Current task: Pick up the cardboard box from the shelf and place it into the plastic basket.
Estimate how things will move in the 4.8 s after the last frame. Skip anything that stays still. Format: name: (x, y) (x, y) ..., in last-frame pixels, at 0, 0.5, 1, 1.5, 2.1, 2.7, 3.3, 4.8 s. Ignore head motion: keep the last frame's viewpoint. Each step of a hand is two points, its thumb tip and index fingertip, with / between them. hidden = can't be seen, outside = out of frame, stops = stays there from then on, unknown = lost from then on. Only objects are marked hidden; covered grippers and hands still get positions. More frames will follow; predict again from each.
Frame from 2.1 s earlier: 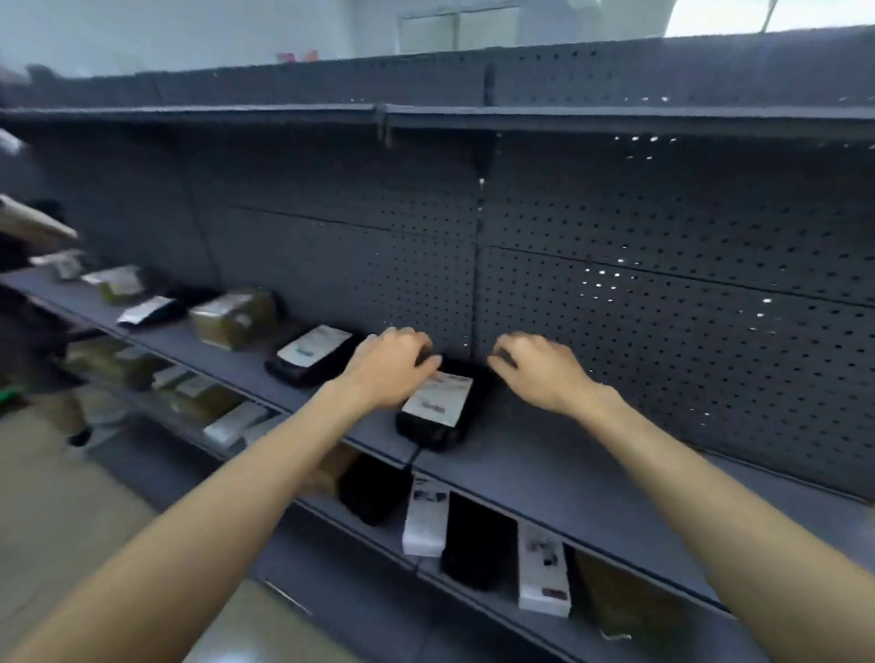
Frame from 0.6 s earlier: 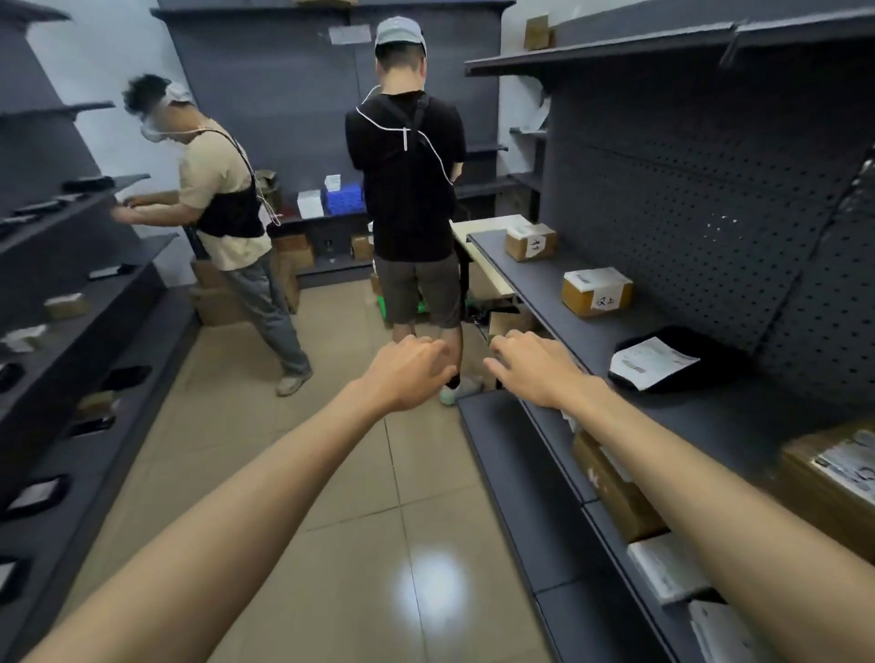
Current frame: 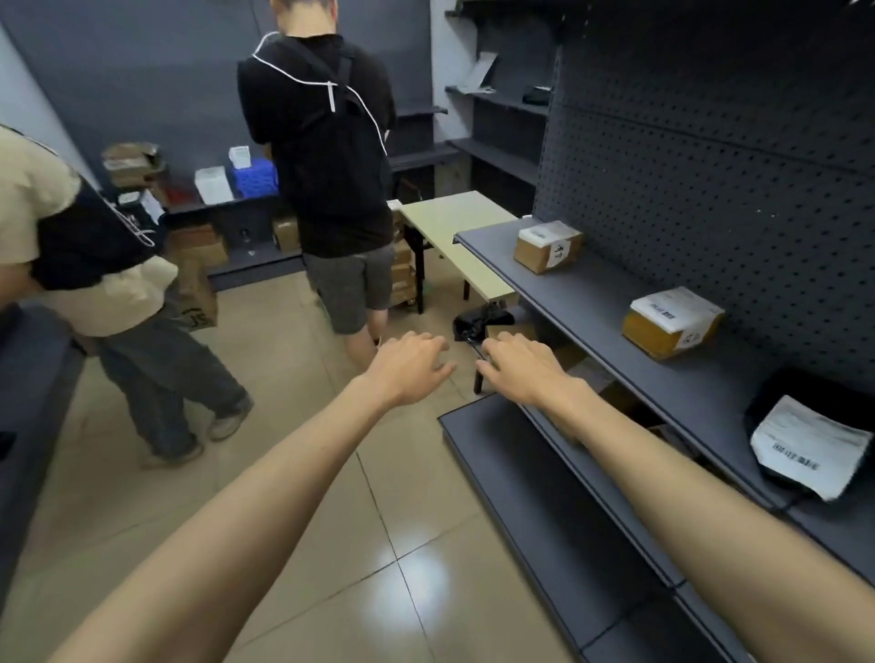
left hand: (458, 360)/(448, 344) (434, 300)/(434, 293) (438, 275)/(438, 276) (453, 296)/(456, 299) (464, 316)/(470, 316) (458, 300)/(463, 310) (451, 307)/(464, 296) (468, 305)/(481, 302)
right hand: (477, 356)/(485, 355) (444, 300)/(451, 303) (453, 279)/(460, 287) (464, 304)/(469, 312) (473, 320)/(479, 332) (465, 313)/(472, 316) (463, 315)/(467, 321) (482, 318)/(488, 324)

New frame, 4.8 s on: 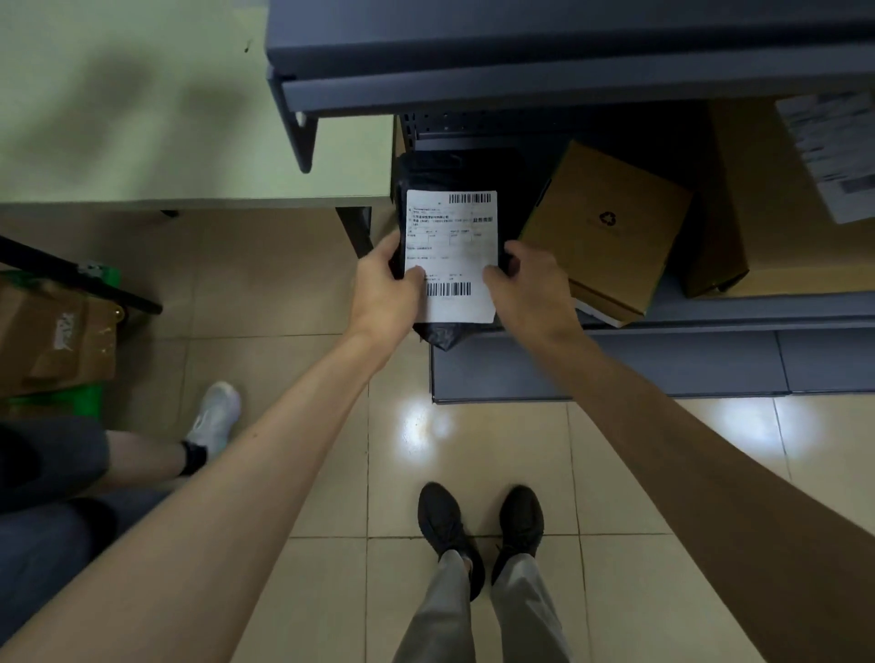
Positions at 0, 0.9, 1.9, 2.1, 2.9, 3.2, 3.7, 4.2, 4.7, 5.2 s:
black plastic mailer bag with label: (451, 249) (470, 253) stops
flat cardboard box with green edges: (604, 230) (596, 231) (639, 251) (640, 245) (549, 252) (586, 279) (623, 325) (842, 394) hidden hidden
left hand: (412, 274)/(417, 231) (550, 264)/(542, 233) (647, 319)/(604, 298) (684, 278)/(661, 271) (569, 276)/(519, 228) (565, 309)/(539, 273) (568, 390)/(551, 325) (825, 613)/(767, 424) unknown
right hand: (494, 265)/(497, 258) (658, 297)/(661, 301) (719, 296)/(741, 278) (713, 293)/(724, 264) (618, 298)/(609, 313) (661, 313)/(651, 337) (741, 382)/(727, 349) outside unknown

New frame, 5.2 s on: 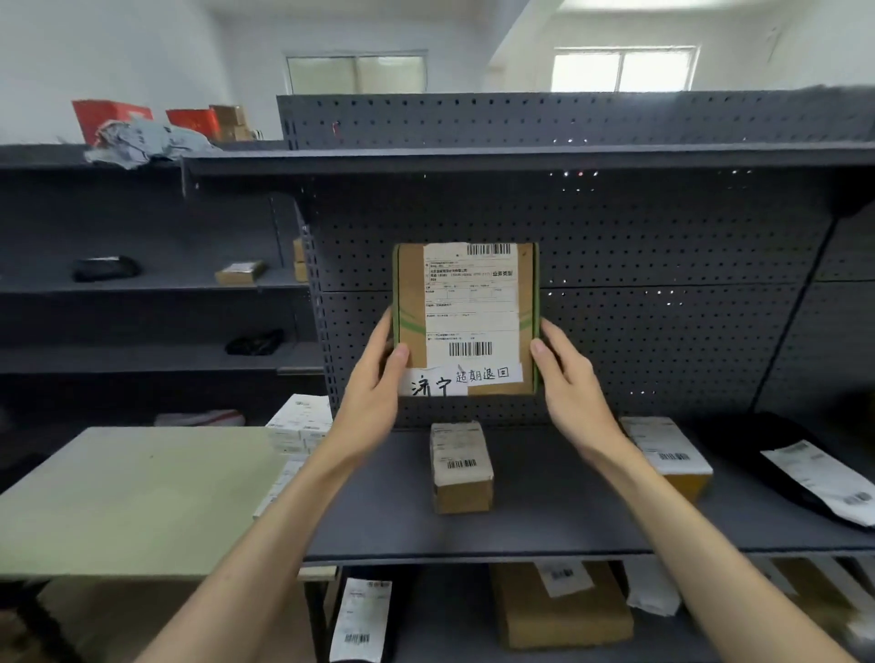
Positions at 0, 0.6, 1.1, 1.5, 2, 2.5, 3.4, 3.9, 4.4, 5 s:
flat cardboard box with green edges: (466, 320) (527, 316) (776, 318) outside hidden outside outside outside outside outside
left hand: (401, 346)/(397, 304) (467, 336)/(465, 298) (690, 339)/(695, 305) outside outside outside outside outside outside outside
right hand: (539, 344)/(531, 316) (597, 343)/(589, 319) outside/(874, 351) outside unknown

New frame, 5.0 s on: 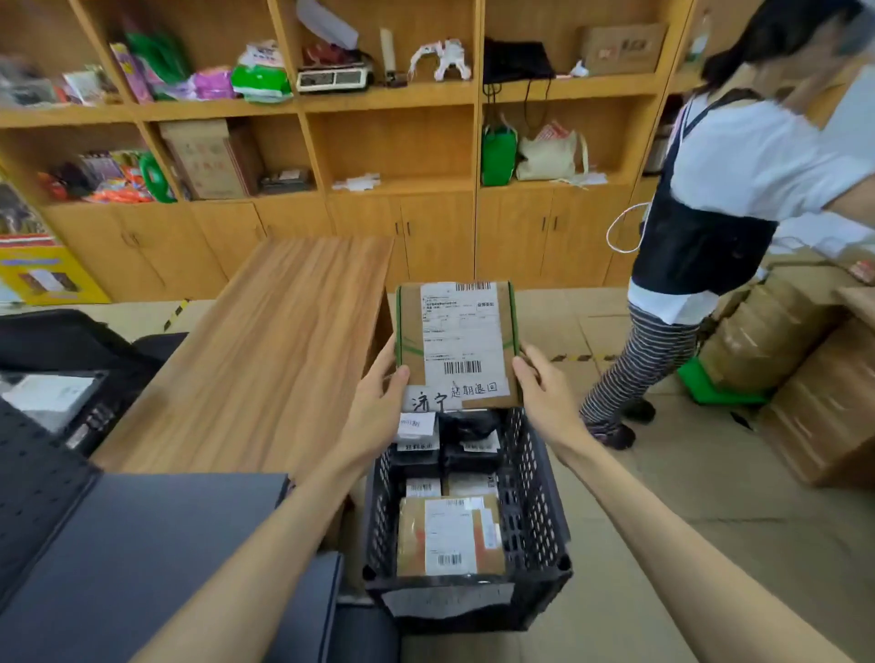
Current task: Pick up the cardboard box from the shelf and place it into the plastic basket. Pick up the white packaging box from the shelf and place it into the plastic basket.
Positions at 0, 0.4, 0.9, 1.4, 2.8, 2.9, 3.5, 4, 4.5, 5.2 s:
flat cardboard box with green edges: (457, 346) (443, 437) (428, 506) (427, 482) hidden hidden hidden hidden hidden hidden
left hand: (404, 370)/(404, 329) (403, 467)/(404, 442) (404, 525)/(405, 517) (392, 381)/(386, 381) unknown
right hand: (518, 359)/(519, 340) (488, 457)/(481, 445) (468, 521)/(469, 511) (425, 369)/(431, 385) unknown

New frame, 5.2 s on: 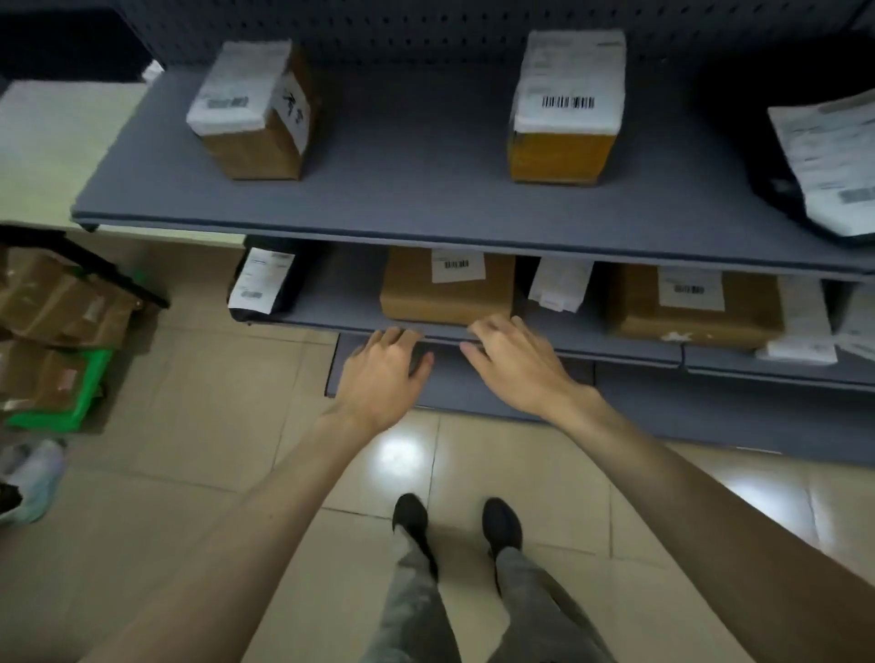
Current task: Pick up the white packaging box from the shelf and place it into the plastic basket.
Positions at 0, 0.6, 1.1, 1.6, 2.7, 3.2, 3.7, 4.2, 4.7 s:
large plain cardboard box with label: (448, 282) (446, 260) (443, 275) (439, 311) (421, 280) (414, 255) stops
left hand: (428, 352)/(418, 338) (392, 302)/(376, 279) (391, 299)/(391, 295) (379, 354)/(376, 333) (369, 308)/(362, 291) (365, 275)/(354, 251) (438, 287)/(433, 265) (548, 292)/(536, 273) (545, 302)/(543, 301)
right hand: (465, 339)/(472, 330) (479, 293)/(503, 282) (485, 305)/(491, 310) (477, 365)/(485, 358) (463, 313)/(473, 307) (450, 280)/(475, 265) (473, 282)/(489, 264) (564, 286)/(584, 276) (570, 301)/(576, 300)

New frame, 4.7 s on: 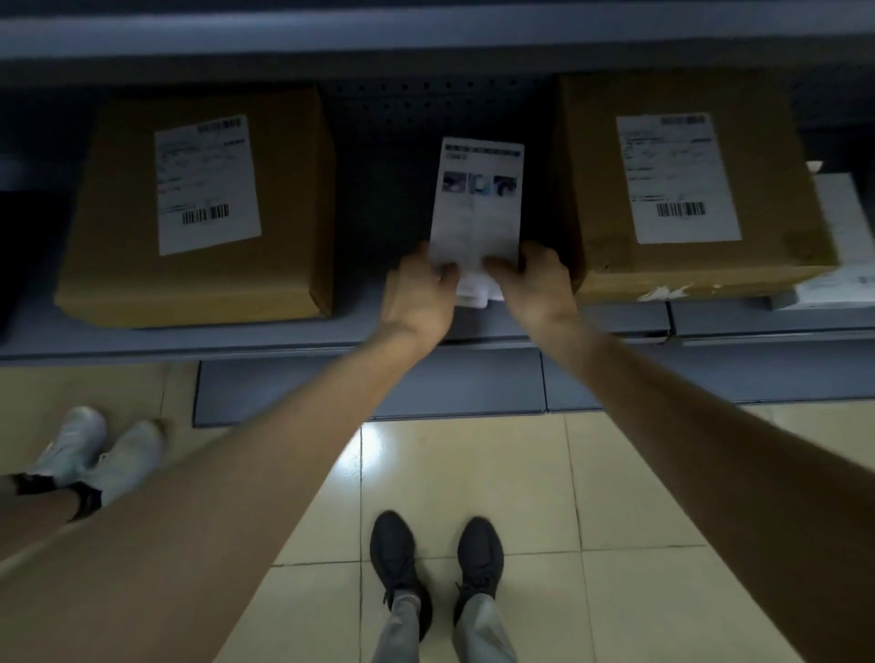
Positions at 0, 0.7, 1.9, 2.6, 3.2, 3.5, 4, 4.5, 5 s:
white packaging box with hang tab: (476, 219) (476, 285) (432, 300) (421, 359) (422, 323) (429, 318) (438, 341) (423, 554) hidden
left hand: (451, 265)/(449, 263) (470, 313)/(472, 355) (392, 317)/(401, 306) (372, 350)/(389, 321) (438, 371)/(428, 358) (411, 356)/(418, 336) (391, 357)/(393, 305) (287, 635)/(264, 433) unknown
right hand: (491, 259)/(501, 255) (520, 301)/(518, 305) (463, 318)/(456, 310) (492, 323)/(484, 337) (495, 375)/(477, 364) (499, 340)/(490, 346) (478, 356)/(475, 315) (544, 604)/(538, 517) unknown

